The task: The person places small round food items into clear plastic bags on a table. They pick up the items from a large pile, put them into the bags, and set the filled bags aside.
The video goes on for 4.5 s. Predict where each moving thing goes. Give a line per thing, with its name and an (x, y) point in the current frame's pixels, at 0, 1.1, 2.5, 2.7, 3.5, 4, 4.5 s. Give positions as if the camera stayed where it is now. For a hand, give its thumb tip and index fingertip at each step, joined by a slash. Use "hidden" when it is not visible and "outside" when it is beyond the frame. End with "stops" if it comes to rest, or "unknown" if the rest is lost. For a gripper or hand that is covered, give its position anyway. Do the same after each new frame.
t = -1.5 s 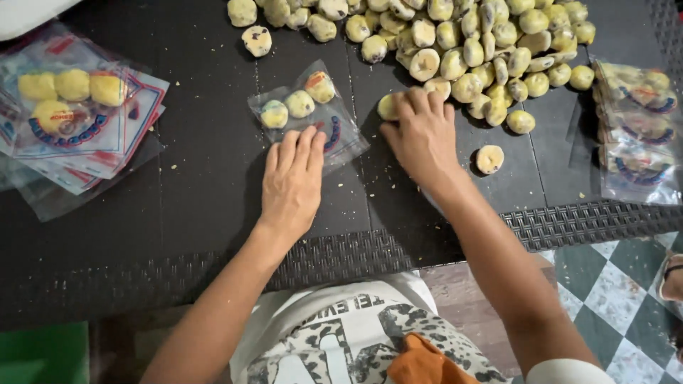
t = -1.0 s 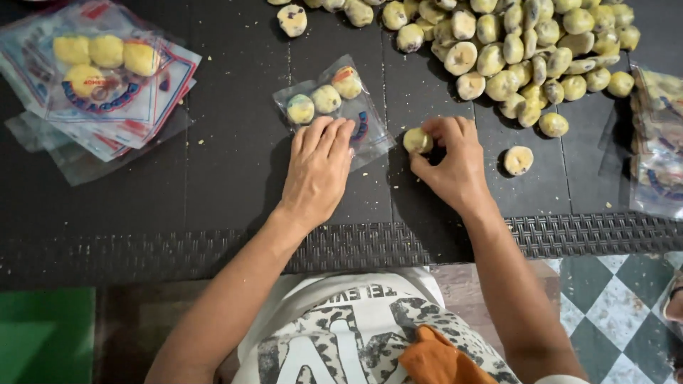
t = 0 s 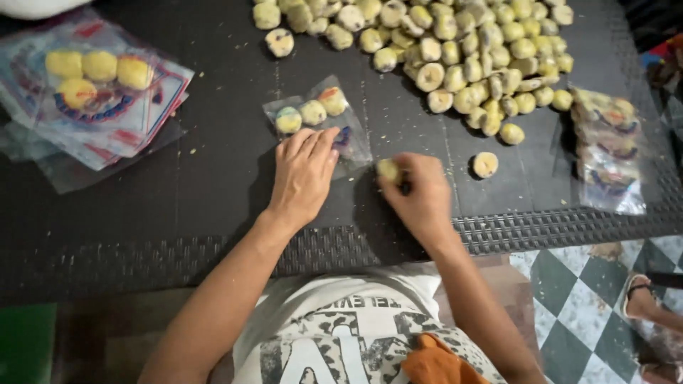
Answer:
clear printed plastic bag: (318, 126) (325, 117) (321, 119) (320, 118) (286, 119) (272, 111) (279, 122)
round yellow pastry: (440, 101) (384, 175) (346, 152) (344, 152) hidden hidden hidden
round yellow pastry: (466, 100) (466, 100) (432, 151) (361, 175) (329, 154) (319, 142) (309, 130)
left hand: (336, 152)/(338, 131) (341, 154)/(346, 129) (352, 160)/(356, 133) (349, 159)/(353, 134) (316, 147)/(325, 128) (325, 155)/(321, 120) (307, 135)/(309, 106)
right hand: (380, 181)/(393, 159) (391, 160)/(402, 154) (409, 161)/(429, 135) (350, 192)/(372, 153) (324, 165)/(335, 141) (323, 146)/(329, 145) (321, 166)/(330, 165)

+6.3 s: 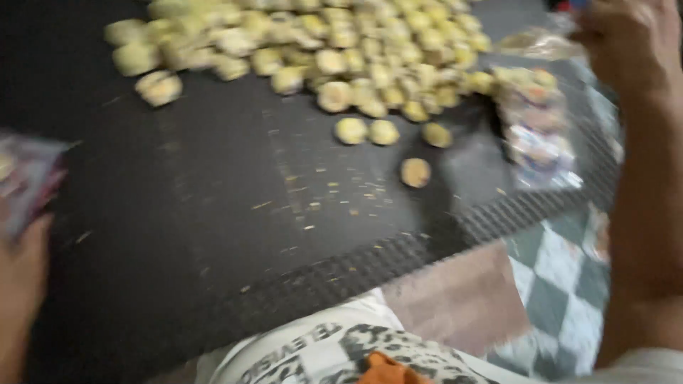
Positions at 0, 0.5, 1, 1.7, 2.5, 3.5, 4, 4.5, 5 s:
bag of four bright yellow pastries: hidden outside (23, 178) (21, 99) stops
clear printed plastic bag: hidden hidden hidden hidden hidden (71, 180) (93, 244) (196, 242) (154, 243)
clear printed plastic bag: hidden hidden (19, 150) (80, 149) stops
round yellow pastry: hidden hidden hidden hidden hidden hidden hidden (240, 136) (227, 149)
pale pastry with dark spots: (159, 87) (159, 87) (159, 87) (159, 87) (159, 87) (150, 94) (241, 149) (253, 155) (268, 162)

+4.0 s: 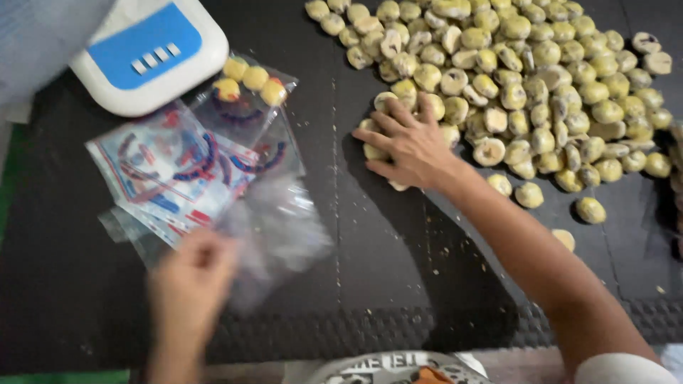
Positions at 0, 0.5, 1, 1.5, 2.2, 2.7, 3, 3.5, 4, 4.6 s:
clear printed plastic bag: (275, 237) (345, 255) (319, 249) (315, 227) (321, 216) (325, 215) (324, 215) (328, 216) (339, 231) (323, 235)
round yellow pastry: hidden (399, 169) (385, 178) hidden hidden hidden hidden hidden hidden hidden
round yellow pastry: hidden hidden hidden hidden (425, 238) (400, 245) (355, 240) hidden hidden hidden
round yellow pastry: (528, 194) (528, 194) (528, 194) (528, 194) (528, 194) (528, 194) (528, 194) (528, 194) (526, 199) (368, 240)
round yellow pastry: (499, 186) (499, 186) (499, 186) (499, 186) (499, 186) (499, 186) (499, 186) (507, 187) (484, 208) (484, 208)
pale pastry with dark spots: (398, 181) (415, 190) (435, 199) (458, 210) stops
left hand: (226, 246)/(224, 252) (379, 290)/(381, 275) (340, 261)/(339, 240) (338, 261)/(340, 234) (353, 245)/(349, 219) (348, 239)/(355, 216) (354, 240)/(354, 217) (358, 241)/(364, 223) (368, 242)/(367, 223) (351, 243)/(356, 225)
right hand: (365, 163)/(353, 128) (397, 192)/(400, 163) (392, 191)/(396, 177) (375, 186)/(379, 173) (360, 252)/(352, 237) (397, 251)/(410, 229) (373, 250)/(369, 235) (441, 200)/(443, 178) (522, 216)/(539, 191) (368, 261)/(380, 235)

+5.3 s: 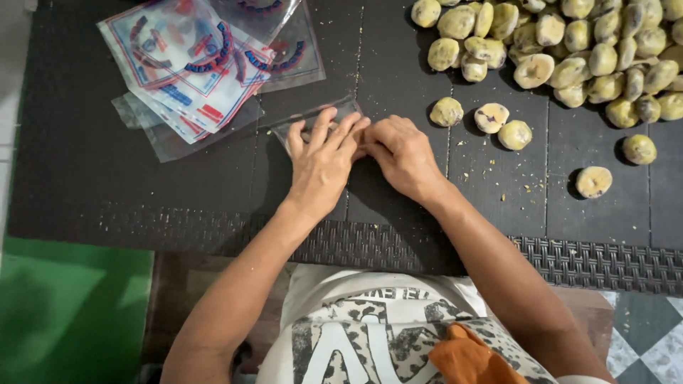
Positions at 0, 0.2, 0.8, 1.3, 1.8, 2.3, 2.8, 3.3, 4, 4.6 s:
clear printed plastic bag: (320, 128) (317, 113) (331, 121) (330, 115) (311, 102) (316, 107) (330, 111) (335, 111) (330, 113) (325, 112)
round yellow pastry: hidden hidden (307, 131) (297, 86) (280, 87) (275, 103) (291, 119) (295, 117) (290, 119) (288, 115)
round yellow pastry: hidden hidden (326, 117) (324, 90) (305, 79) (296, 86) (308, 98) (313, 96) (307, 101) (305, 100)
round yellow pastry: (367, 138) (363, 133) (356, 112) (353, 102) (338, 80) (324, 77) (332, 82) (339, 82) (336, 87) (336, 89)
round yellow pastry: (446, 111) (446, 111) (446, 111) (446, 111) (446, 111) (446, 111) (446, 111) (443, 106) (363, 135) hidden
round yellow pastry: (444, 53) (444, 53) (444, 53) (444, 53) (444, 53) (444, 53) (444, 53) (444, 53) (420, 84) (368, 152)
left hand: (364, 147)/(363, 119) (360, 146)/(362, 115) (302, 147)/(310, 125) (290, 121)/(293, 103) (290, 128)/(294, 98) (321, 143)/(332, 110) (361, 136)/(354, 107) (365, 139)/(358, 106) (369, 140)/(362, 110) (360, 138)/(363, 120)
right hand: (364, 145)/(367, 143) (367, 156)/(372, 155) (351, 145)/(354, 137) (352, 141)/(342, 110) (363, 128)/(347, 94) (439, 42)/outside (445, 85)/(463, 77) (437, 120)/(444, 103) (433, 100)/(426, 65) (375, 171)/(393, 133)

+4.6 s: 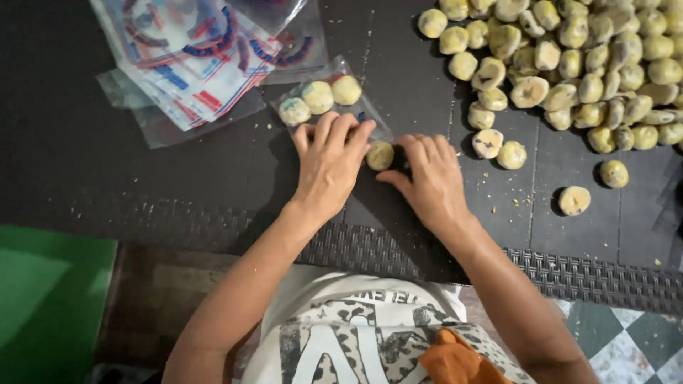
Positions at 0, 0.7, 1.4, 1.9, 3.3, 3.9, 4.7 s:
clear printed plastic bag: (333, 112) (315, 106) (333, 92) (327, 96) (339, 94) (340, 89) (331, 83)
round yellow pastry: (295, 111) (278, 106) (303, 74) (297, 72) (307, 76) (308, 67) (300, 68)
round yellow pastry: (317, 97) (301, 90) (332, 68) (325, 69) (333, 67) (338, 59) (329, 62)
round yellow pastry: (346, 90) (329, 81) (360, 75) (353, 73) (363, 69) (367, 66) (358, 64)
round yellow pastry: hidden hidden hidden (303, 108) hidden hidden (307, 93)
round yellow pastry: (380, 156) (365, 126) (392, 102) (363, 108) (388, 97) (399, 96) (388, 99)
left hand: (365, 141)/(370, 123) (358, 135)/(360, 107) (348, 123)/(354, 94) (310, 129)/(307, 121) (355, 111)/(369, 85) (371, 114)/(370, 84) (328, 127)/(336, 121)
right hand: (376, 175)/(398, 139) (364, 131)/(370, 119) (370, 135)/(373, 134) (370, 134)/(375, 137) (383, 130)/(388, 118) (383, 129)/(385, 126) (342, 153)/(345, 118)

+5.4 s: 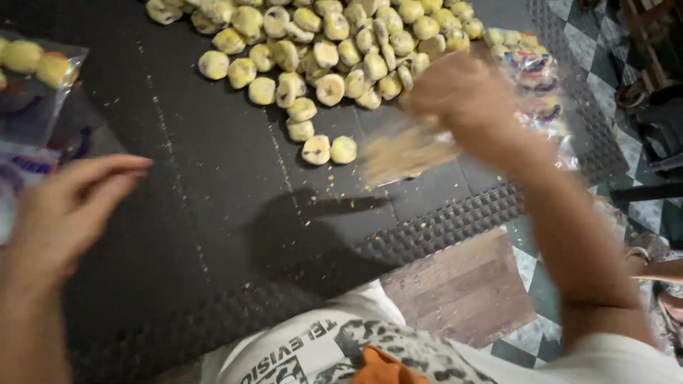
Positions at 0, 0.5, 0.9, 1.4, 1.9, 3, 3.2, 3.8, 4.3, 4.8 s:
clear printed plastic bag: (411, 153) (511, 31) hidden hidden hidden hidden hidden hidden hidden hidden
clear printed plastic bag: (75, 139) (75, 139) (75, 139) (71, 145) (103, 172) (175, 190) (168, 184) (197, 190) (199, 192) (193, 200)
round yellow pastry: hidden hidden (186, 68) (186, 68) (186, 68) (211, 125) (223, 175) hidden hidden hidden
round yellow pastry: hidden hidden hidden hidden hidden hidden (185, 163) (185, 163) (204, 218) (152, 246)
left hand: (132, 180)/(147, 165) (47, 213)/(10, 202) (51, 199)/(37, 202) (66, 185)/(60, 186) (121, 226)/(112, 214) (182, 232)/(173, 222) (182, 225)/(178, 207) (221, 215)/(209, 190) (208, 211)/(204, 177) (228, 214)/(205, 187)
right hand: (424, 90)/(425, 119) (526, 51)/(531, 57) unknown

